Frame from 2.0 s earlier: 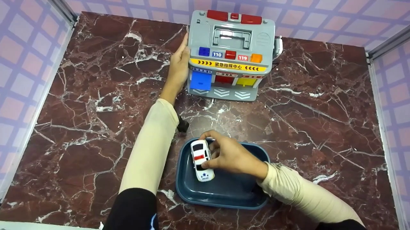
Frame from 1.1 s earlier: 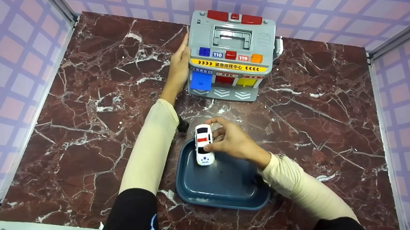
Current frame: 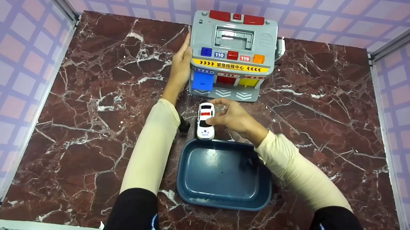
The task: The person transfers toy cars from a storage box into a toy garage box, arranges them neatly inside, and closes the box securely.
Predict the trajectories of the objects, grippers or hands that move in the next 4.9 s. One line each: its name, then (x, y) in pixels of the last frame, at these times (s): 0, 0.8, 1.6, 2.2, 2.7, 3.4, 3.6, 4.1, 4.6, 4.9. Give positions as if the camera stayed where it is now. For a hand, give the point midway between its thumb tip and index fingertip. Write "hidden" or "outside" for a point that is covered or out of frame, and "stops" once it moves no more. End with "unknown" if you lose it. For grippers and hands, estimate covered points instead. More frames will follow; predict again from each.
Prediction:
white toy police car: (206, 121) (207, 109) (205, 104) (203, 102) (202, 101) (203, 99) stops
right hand: (206, 111) (208, 100) (206, 92) (204, 92) (201, 92) (203, 89) (204, 87) (205, 85) stops

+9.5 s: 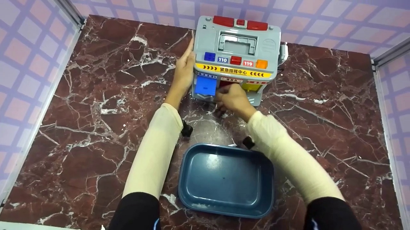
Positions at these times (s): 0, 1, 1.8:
right hand: (213, 92) (209, 66) (213, 64)

